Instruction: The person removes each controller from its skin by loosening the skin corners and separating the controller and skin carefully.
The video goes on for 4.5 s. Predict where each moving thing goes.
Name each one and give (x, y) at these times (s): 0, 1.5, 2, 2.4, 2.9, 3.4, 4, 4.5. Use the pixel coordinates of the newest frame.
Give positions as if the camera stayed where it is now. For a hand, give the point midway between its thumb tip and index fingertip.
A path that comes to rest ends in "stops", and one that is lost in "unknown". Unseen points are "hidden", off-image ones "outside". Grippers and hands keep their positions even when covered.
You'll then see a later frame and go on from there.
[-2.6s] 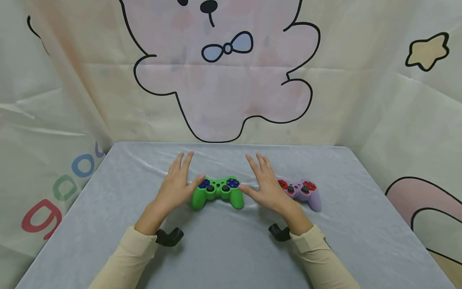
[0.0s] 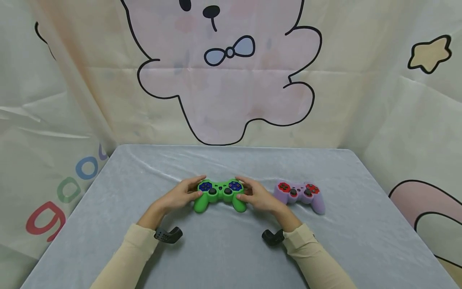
blue game controller: (221, 189) (221, 188) (221, 191) (220, 192) (221, 194) (219, 198) stops
green silicone controller skin: (221, 193) (221, 191) (221, 194) (220, 196) (221, 198) (220, 203) stops
left hand: (206, 185) (208, 185) (206, 174) (207, 177) (211, 182) (212, 191) (209, 198) (208, 195)
right hand: (238, 188) (239, 187) (238, 189) (238, 190) (238, 191) (235, 195) (235, 200) (235, 200)

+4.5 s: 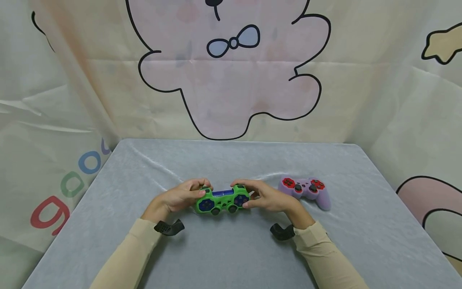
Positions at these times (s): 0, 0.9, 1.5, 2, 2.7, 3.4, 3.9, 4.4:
left hand: (212, 192) (206, 191) (204, 189) (210, 178) (213, 186) stops
right hand: (239, 196) (240, 190) (242, 189) (242, 189) (243, 183) (241, 186) stops

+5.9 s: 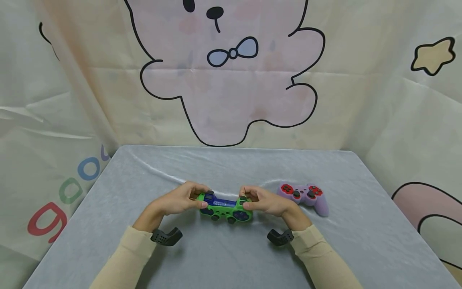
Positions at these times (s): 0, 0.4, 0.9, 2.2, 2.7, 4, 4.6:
blue game controller: (225, 206) (225, 205) (225, 202) (222, 192) (222, 192) (222, 186) (222, 185)
green silicone controller skin: (224, 213) (224, 210) (224, 208) (222, 197) (222, 197) (222, 190) (222, 188)
left hand: (214, 202) (214, 199) (213, 196) (207, 186) stops
right hand: (247, 206) (249, 203) (249, 199) (246, 196) (246, 196) (240, 186) (242, 185)

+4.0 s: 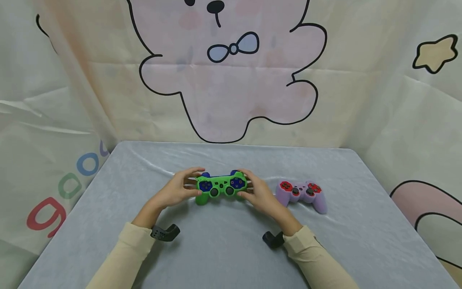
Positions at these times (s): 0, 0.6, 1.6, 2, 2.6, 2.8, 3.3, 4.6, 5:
left hand: (206, 182) (208, 181) (208, 189) (206, 191) (206, 191) (207, 192) (207, 192) (218, 191) (217, 193)

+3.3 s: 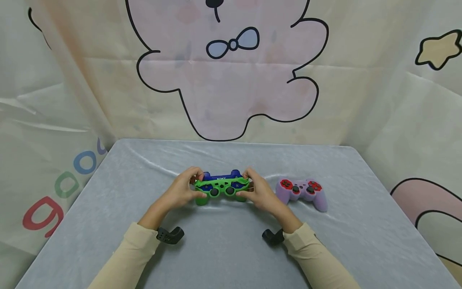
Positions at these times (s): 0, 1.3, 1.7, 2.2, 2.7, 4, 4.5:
blue game controller: (222, 182) (222, 180) (222, 180) (222, 178) (222, 179) (223, 177) (225, 173)
green silicone controller skin: (222, 188) (222, 187) (222, 187) (222, 186) (222, 187) (223, 181) (225, 177)
left hand: (206, 191) (217, 190) (216, 192) (217, 189) (216, 188) (207, 179) (209, 177)
right hand: (243, 189) (244, 188) (243, 188) (238, 183) (238, 191) (242, 181) (246, 177)

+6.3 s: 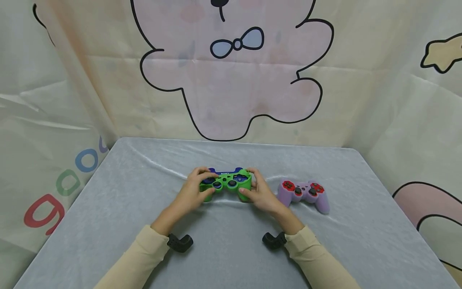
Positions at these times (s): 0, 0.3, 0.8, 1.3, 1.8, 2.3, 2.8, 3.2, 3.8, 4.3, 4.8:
left hand: (220, 183) (218, 184) (217, 190) (216, 191) (211, 183) (211, 185) (211, 189) (211, 189) (212, 190) (212, 187) (215, 184)

